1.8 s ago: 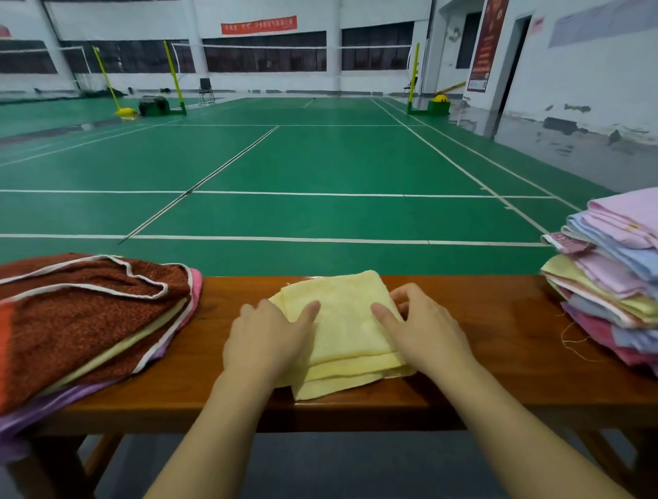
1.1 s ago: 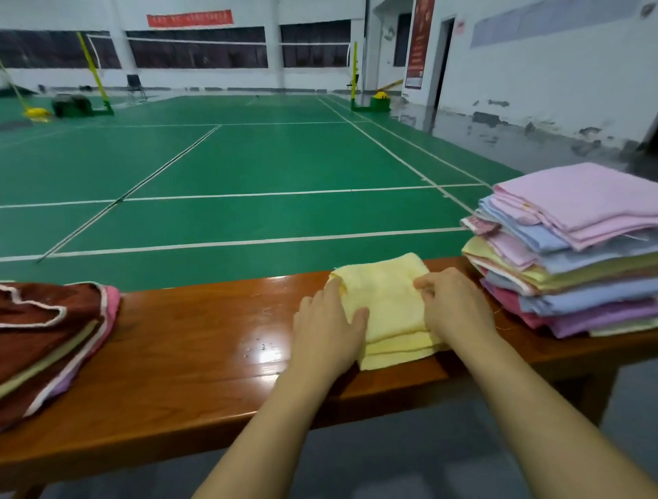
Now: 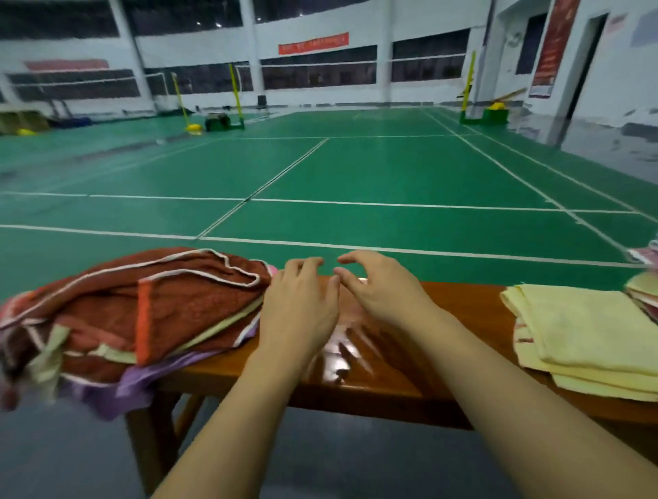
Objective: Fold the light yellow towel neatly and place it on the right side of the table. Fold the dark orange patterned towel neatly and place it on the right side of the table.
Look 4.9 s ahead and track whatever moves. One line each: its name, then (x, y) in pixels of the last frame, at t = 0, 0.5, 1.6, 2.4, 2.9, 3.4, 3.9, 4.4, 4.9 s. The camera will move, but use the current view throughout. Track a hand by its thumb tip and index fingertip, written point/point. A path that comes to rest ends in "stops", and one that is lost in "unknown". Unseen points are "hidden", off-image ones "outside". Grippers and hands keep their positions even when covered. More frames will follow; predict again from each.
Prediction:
dark orange patterned towel: (149, 303) (159, 297) (343, 221) (389, 169) (407, 208) (415, 278) (396, 332) (397, 330) (401, 328)
left hand: (333, 277)/(318, 261) (174, 265)/(159, 253) (299, 174)/(259, 191) (296, 88)/(245, 120) (307, 142)/(251, 177) (296, 188)/(238, 227) (292, 251)/(305, 222) (318, 297)/(294, 266) (360, 279)/(355, 266)
right hand: (336, 270)/(337, 261) (228, 278)/(250, 288) (425, 138)/(425, 154) (535, 73)/(552, 108) (543, 143)/(567, 173) (596, 187)/(630, 229) (485, 285)/(500, 264) (467, 317)/(482, 316) (464, 273)/(475, 289)

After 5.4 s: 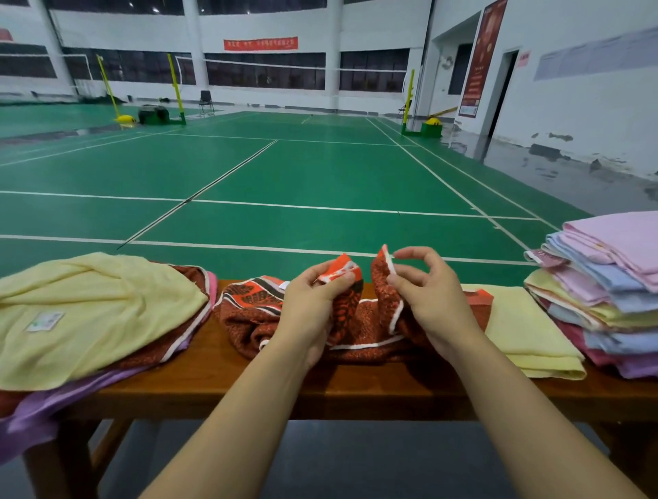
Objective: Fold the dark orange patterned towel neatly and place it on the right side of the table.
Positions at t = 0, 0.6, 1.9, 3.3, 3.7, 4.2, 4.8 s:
dark orange patterned towel: (355, 324) (311, 317) (421, 325) (433, 331) (425, 330) (390, 268) (340, 208)
left hand: (357, 280)/(347, 266) (372, 299)/(391, 271) (456, 285)/(463, 281) (481, 297)/(482, 301) (468, 288)/(463, 291) (362, 194)/(363, 196) (271, 134)/(270, 140)
right hand: (388, 279)/(391, 260) (364, 267)/(378, 272) (450, 338)/(454, 346) (484, 333)/(483, 340) (493, 316)/(490, 320) (513, 228)/(502, 236) (470, 141)/(462, 143)

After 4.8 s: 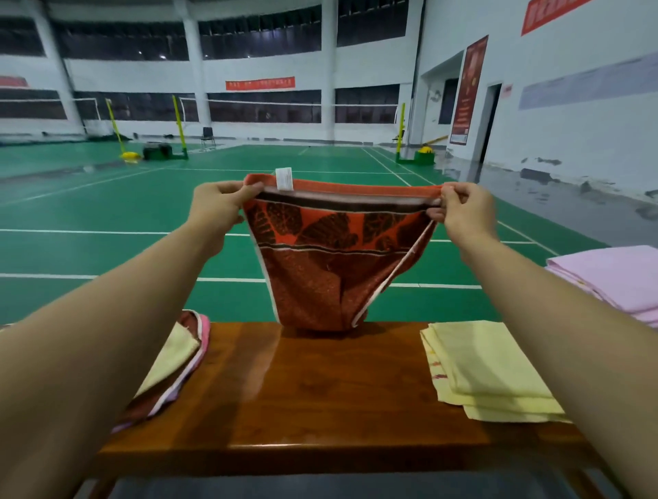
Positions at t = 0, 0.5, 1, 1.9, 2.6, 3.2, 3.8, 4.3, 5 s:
dark orange patterned towel: (329, 252) (335, 256) (333, 239) (324, 251) (306, 385) (309, 400) (310, 406) (303, 394) (294, 392)
left hand: (261, 186)/(260, 191) (275, 190)/(275, 194) (263, 179)/(264, 190) (236, 170)/(236, 178) (265, 287)/(254, 295) (348, 367)/(327, 347) (352, 382)/(333, 359) outside/(436, 458) (445, 445)/(429, 438)
right hand: (449, 186)/(442, 188) (443, 202)/(432, 214) (438, 192)/(432, 199) (456, 169)/(445, 181) (403, 291)/(411, 288) (395, 459)/(426, 449) (444, 477)/(469, 485) (387, 318)/(421, 340) (387, 312)/(395, 303)

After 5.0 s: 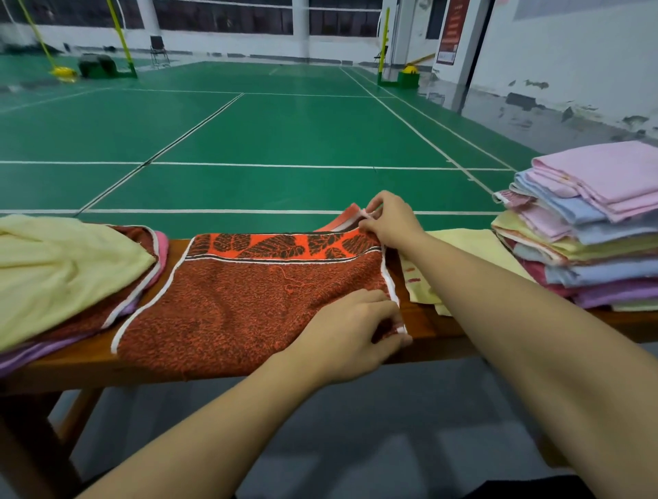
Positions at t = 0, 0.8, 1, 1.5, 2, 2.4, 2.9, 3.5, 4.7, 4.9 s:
dark orange patterned towel: (262, 300) (309, 280) (308, 277) (268, 285) (288, 283) (301, 266) (303, 205) (299, 262) (320, 270) (323, 270)
left hand: (412, 335)/(397, 331) (355, 266)/(351, 262) (261, 254)/(262, 249) (186, 281)/(186, 270) (272, 251)/(241, 260) (273, 213)/(268, 226) (259, 157)/(252, 139) (283, 211)/(249, 183) (295, 228)/(275, 264) (304, 237)/(280, 261)
right hand: (360, 223)/(368, 214) (371, 185)/(386, 184) (319, 194)/(328, 192) (281, 206)/(289, 200) (301, 261)/(343, 284) (334, 227)/(348, 229) (355, 181)/(370, 149) (329, 234)/(334, 206) (338, 253)/(356, 254) (339, 254)/(356, 249)

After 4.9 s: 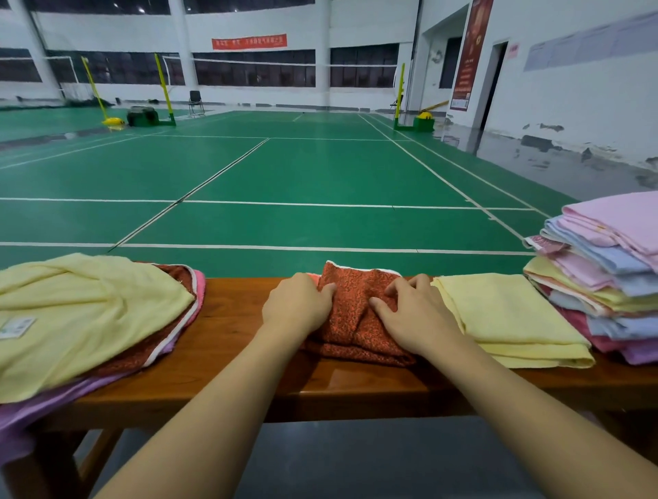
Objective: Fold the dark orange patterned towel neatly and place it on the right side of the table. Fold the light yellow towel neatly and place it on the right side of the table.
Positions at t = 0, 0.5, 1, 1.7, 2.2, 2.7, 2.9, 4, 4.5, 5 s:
dark orange patterned towel: (356, 314) (345, 314) (345, 311) (436, 282) (523, 305) (506, 306) (510, 314) stops
light yellow towel with white label: (80, 317) (80, 317) (80, 317) (80, 317) (80, 317) (80, 317) (80, 317) outside (93, 311) (130, 313)
left hand: (336, 279)/(312, 303) (313, 282)/(290, 303) (333, 284)/(297, 306) (396, 257)/(375, 264) (473, 275)/(441, 249) (471, 285)/(456, 270) (414, 258)/(391, 240) (115, 278)/(103, 280) (269, 256)/(273, 218) (276, 226)/(326, 241)
right hand: (371, 298)/(386, 292) (368, 304)/(379, 289) (365, 297)/(364, 284) (448, 277)/(439, 255) (546, 284)/(531, 280) (482, 289)/(484, 272) (443, 261)/(446, 240) (165, 257)/(170, 260) (312, 215)/(315, 233) (314, 252)/(313, 264)

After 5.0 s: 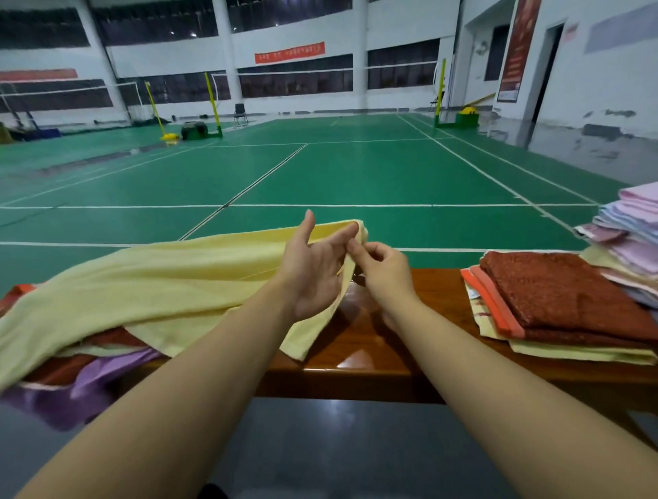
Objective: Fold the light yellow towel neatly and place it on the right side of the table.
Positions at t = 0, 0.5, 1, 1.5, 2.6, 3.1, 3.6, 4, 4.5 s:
light yellow towel with white label: (190, 286) (299, 293) (342, 303) (352, 303) (339, 237) (345, 181) (368, 80) (386, 183) (392, 394)
left hand: (313, 215)/(360, 230) (311, 237)/(302, 225) (275, 243)/(271, 250) (292, 257)/(282, 261) (234, 181)/(234, 194) (207, 137)/(215, 149) (218, 78)/(224, 93) (221, 220)/(219, 235) (191, 304)/(193, 319)
right hand: (349, 240)/(348, 252) (416, 233)/(424, 246) (501, 215)/(511, 222) (480, 233)/(487, 240) (502, 165)/(500, 184) (521, 99)/(522, 116) (521, 49)/(522, 67) (557, 198)/(559, 215) (596, 299)/(605, 311)

